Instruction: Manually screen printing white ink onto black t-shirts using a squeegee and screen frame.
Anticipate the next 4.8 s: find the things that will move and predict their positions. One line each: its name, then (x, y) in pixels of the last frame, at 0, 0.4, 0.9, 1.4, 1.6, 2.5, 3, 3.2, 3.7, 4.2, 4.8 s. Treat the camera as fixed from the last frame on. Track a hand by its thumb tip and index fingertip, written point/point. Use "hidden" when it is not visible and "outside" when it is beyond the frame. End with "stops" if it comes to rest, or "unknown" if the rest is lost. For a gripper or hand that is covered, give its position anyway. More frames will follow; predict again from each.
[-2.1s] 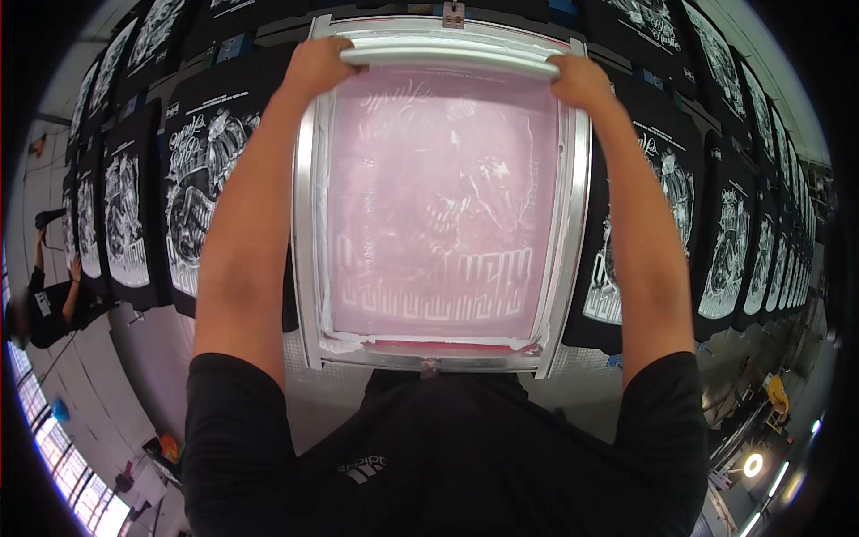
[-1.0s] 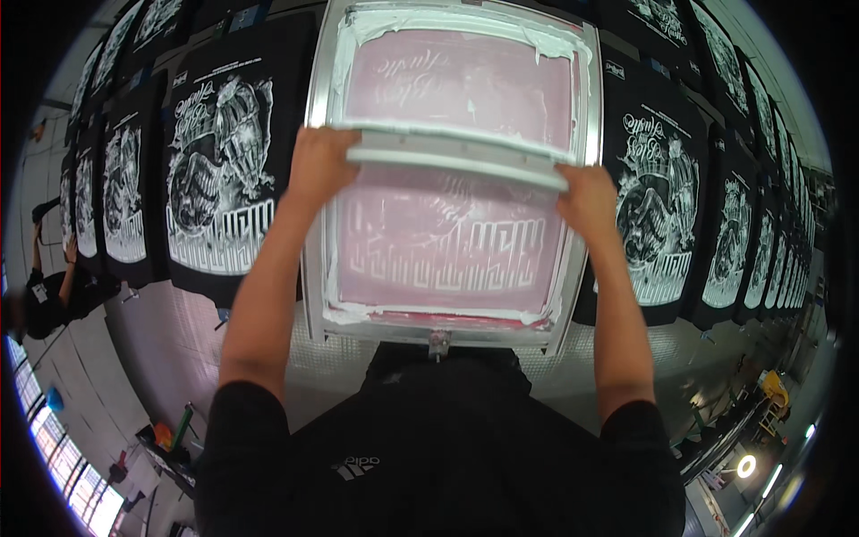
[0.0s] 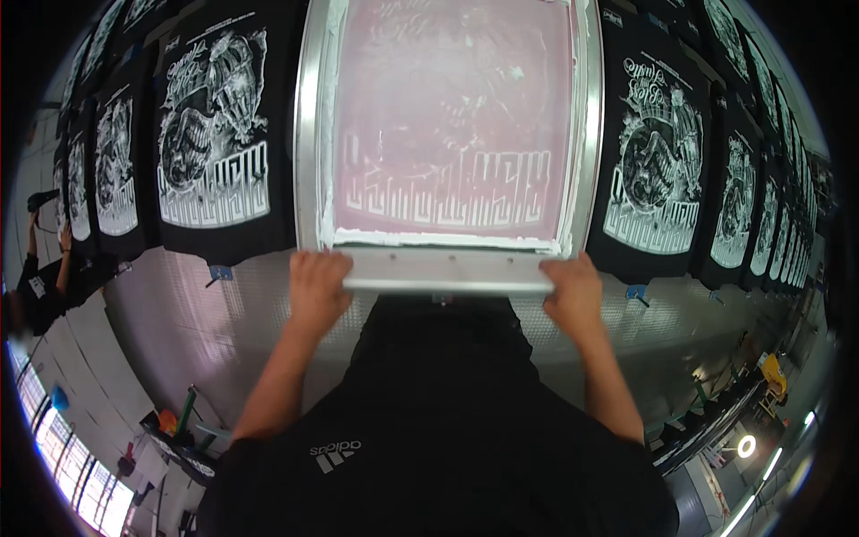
aluminum-handled squeegee: (448, 273) (460, 62) outside outside outside (453, 276) (452, 214) (499, 233) (648, 252) (647, 229) (646, 248)
aluminum screen frame with pink mesh: (450, 114) (450, 114) (450, 114) (450, 114) (451, 108) (457, 105) (449, 104) (489, 115) (648, 164) (643, 156) (661, 168)
left hand: (340, 283)/(348, 265) (350, 71)/(356, 49) outside (445, 309)/(442, 324) (449, 312)/(439, 323) (454, 294)/(435, 302) (283, 208)/(289, 206) (310, 228)/(320, 229) (548, 236)/(529, 228) (563, 215)/(542, 209) (625, 248)/(611, 219)
right hand: (556, 292)/(546, 267) (576, 103)/(565, 83) outside outside outside (505, 285)/(497, 266) (559, 230)/(561, 212) (602, 248)/(604, 227) (706, 276)/(708, 261) (704, 254)/(705, 241) (700, 272)/(704, 260)

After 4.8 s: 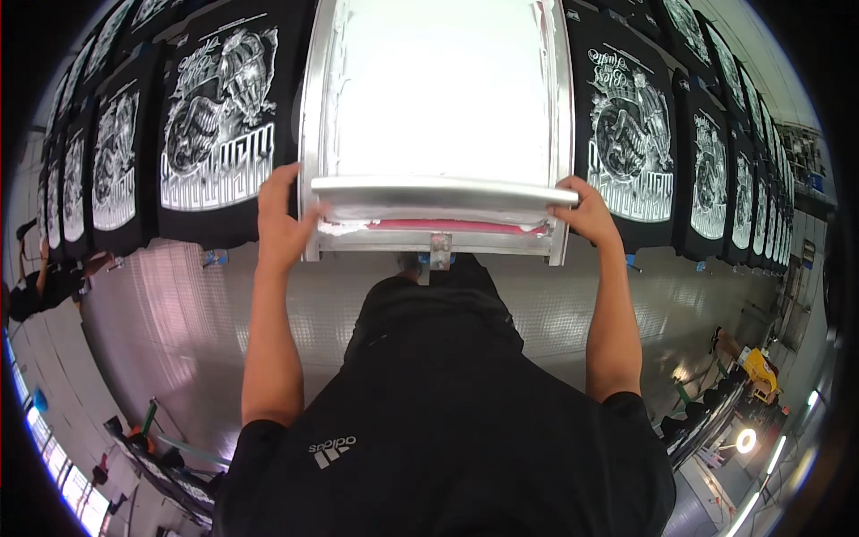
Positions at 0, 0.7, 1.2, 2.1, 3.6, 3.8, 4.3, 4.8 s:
aluminum-handled squeegee: (443, 196) outside (440, 120) (436, 84) (431, 16) outside (440, 230) (437, 95)
left hand: (321, 188)/(303, 164) outside (330, 145)/(334, 118) (334, 97)/(343, 76) (348, 23)/(342, 8) outside (337, 246)/(341, 221) (335, 111)/(340, 87)
right hand: (552, 213)/(556, 196) (537, 15)/(528, 3) (554, 147)/(545, 124) (539, 110)/(528, 87) (528, 38)/(517, 23) outside (544, 238)/(531, 218) (542, 125)/(528, 99)

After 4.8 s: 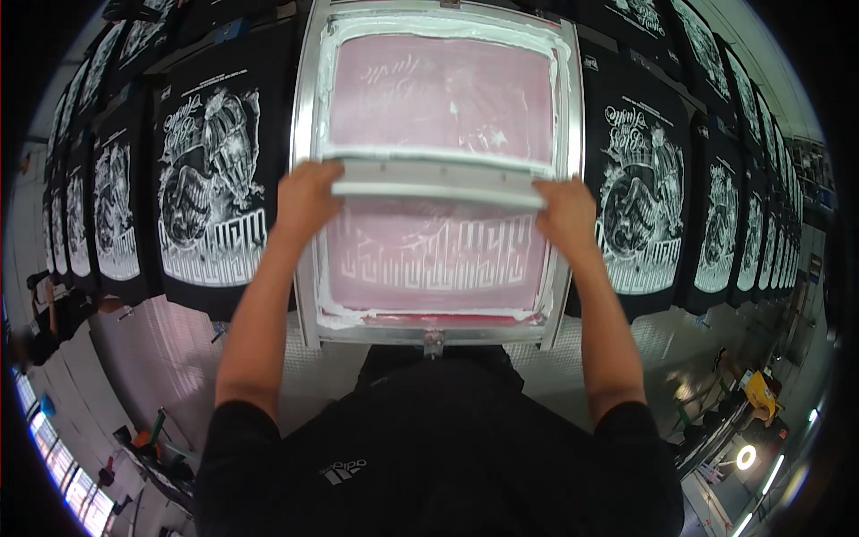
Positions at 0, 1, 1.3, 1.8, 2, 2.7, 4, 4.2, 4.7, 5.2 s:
aluminum-handled squeegee: (440, 183) (415, 6) (411, 19) (436, 313) (437, 339) (433, 289) (627, 269) (628, 269) (628, 276) (663, 263)
aluminum screen frame with pink mesh: (440, 169) (440, 169) (435, 169) (442, 170) (444, 173) (427, 159) (622, 189) (624, 192) (622, 191) (637, 199)
left hand: (334, 195)/(339, 170) (431, 364)/(426, 372) (435, 361)/(423, 371) (439, 347)/(438, 350) (438, 349)/(432, 340) (268, 275)/(279, 271) (545, 271)/(524, 257) (550, 274)/(528, 261) (546, 277)/(522, 261) (619, 264)/(620, 249)
right hand: (550, 214)/(539, 184) (521, 22)/(510, 8) (493, 31)/(472, 16) (489, 320)/(476, 308) (486, 353)/(474, 337) (530, 297)/(532, 278) (685, 287)/(685, 274) (685, 288)/(686, 275) (682, 290)/(683, 278) (700, 273)/(695, 260)

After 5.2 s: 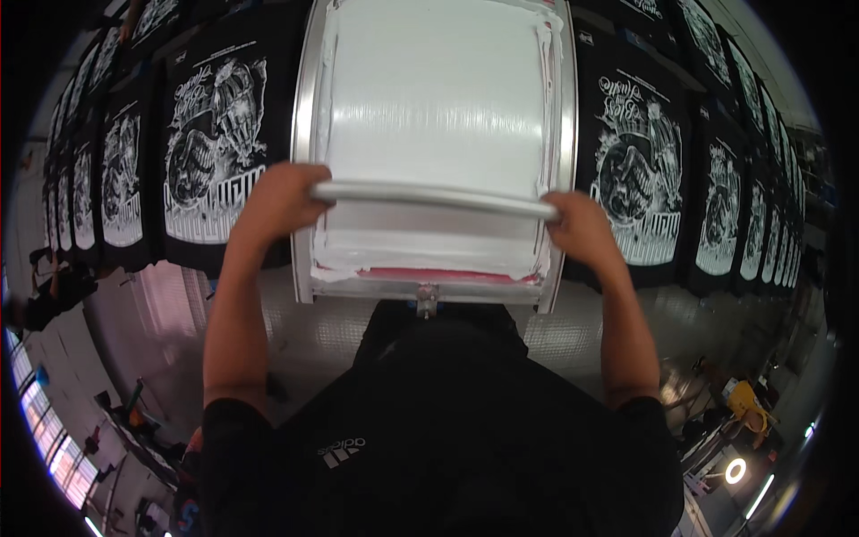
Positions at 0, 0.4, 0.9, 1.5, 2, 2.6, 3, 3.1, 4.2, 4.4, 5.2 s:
aluminum-handled squeegee: (435, 201) (437, 37) (427, 266) (429, 248) (444, 11) (430, 285) (434, 187) (435, 137) (431, 300) (431, 175) outside
left hand: (327, 204)/(326, 186) (342, 44)/(346, 25) (322, 277)/(321, 256) (331, 257)/(336, 240) (364, 21)/(356, 4) (334, 294)/(337, 275) (331, 200)/(338, 182) (333, 149)/(338, 131) (335, 300)/(339, 285) (330, 189)/(337, 169) (394, 262)/(390, 265)
right hand: (556, 223)/(545, 204) (534, 56)/(529, 45) (544, 280)/(537, 265) (533, 273)/(521, 248) (542, 35)/(532, 20) (535, 295)/(525, 274) (541, 210)/(529, 186) (543, 162)/(531, 139) (523, 317)/(515, 292) (537, 205)/(527, 178) (546, 8)/outside

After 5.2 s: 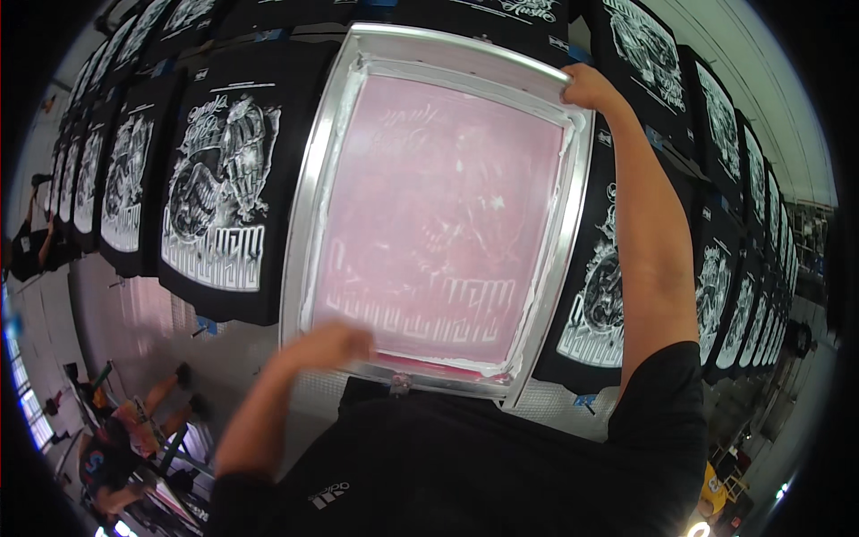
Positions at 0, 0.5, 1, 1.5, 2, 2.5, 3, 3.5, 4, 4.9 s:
aluminum-handled squeegee: (462, 54) (429, 76) (408, 379) (404, 355) (456, 357) (600, 360) (603, 342) (600, 340) (631, 355) (623, 364)
aluminum screen frame with pink mesh: (439, 212) (426, 224) (435, 225) (430, 223) (473, 236) (611, 281) (612, 271) (614, 267) (617, 274) (617, 274)
left hand: (371, 351)/(367, 350) (404, 399)/(397, 410) (409, 386)/(399, 393) (316, 370)/(315, 366) (290, 319)/(296, 310) (516, 358)/(504, 341) (514, 333)/(496, 319) (514, 333)/(499, 319) (588, 352)/(589, 342) (558, 373)/(571, 360)
right hand: (565, 96)/(559, 77) (511, 103)/(496, 83) (452, 394)/(443, 384) (501, 382)/(513, 364) (550, 373)/(556, 352) (657, 377)/(661, 364) (657, 359)/(660, 346) (652, 358)/(654, 344) (664, 365)/(664, 356) (665, 369)/(667, 357)

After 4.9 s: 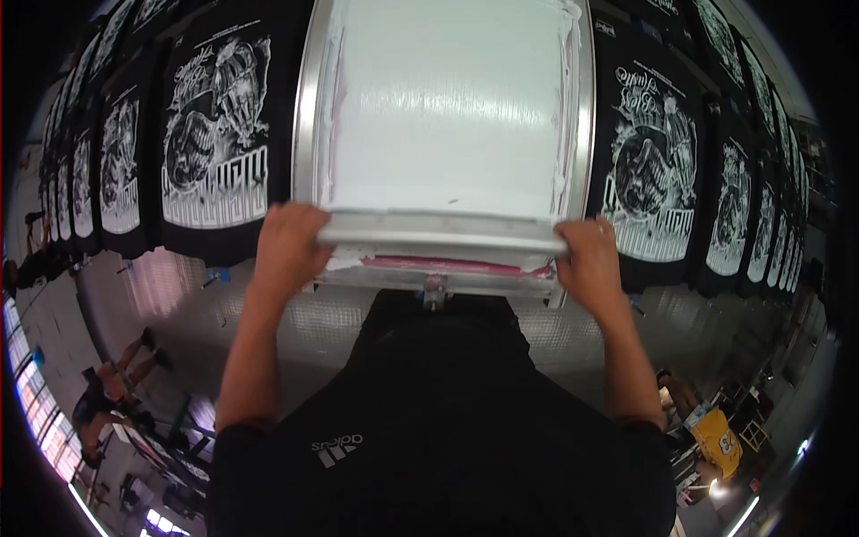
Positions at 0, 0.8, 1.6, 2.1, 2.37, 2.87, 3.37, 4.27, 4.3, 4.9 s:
aluminum-handled squeegee: (443, 232) (451, 110) (439, 277) (445, 153) (454, 9) (444, 252) (442, 242) outside outside (428, 35)
left hand: (325, 244)/(325, 221) (340, 119)/(348, 96) (337, 284)/(338, 263) (333, 168)/(342, 144) (365, 9)/outside (329, 254)/(332, 229) (335, 249)/(341, 229) (383, 205)/(372, 201) (401, 275)/(392, 274) (443, 310)/(437, 318)
right hand: (568, 254)/(561, 230) (566, 148)/(554, 120) (554, 294)/(540, 270) (559, 189)/(548, 160) (562, 37)/(550, 19) (566, 265)/(551, 241) (551, 266)/(541, 241) outside outside (533, 51)/(506, 31)

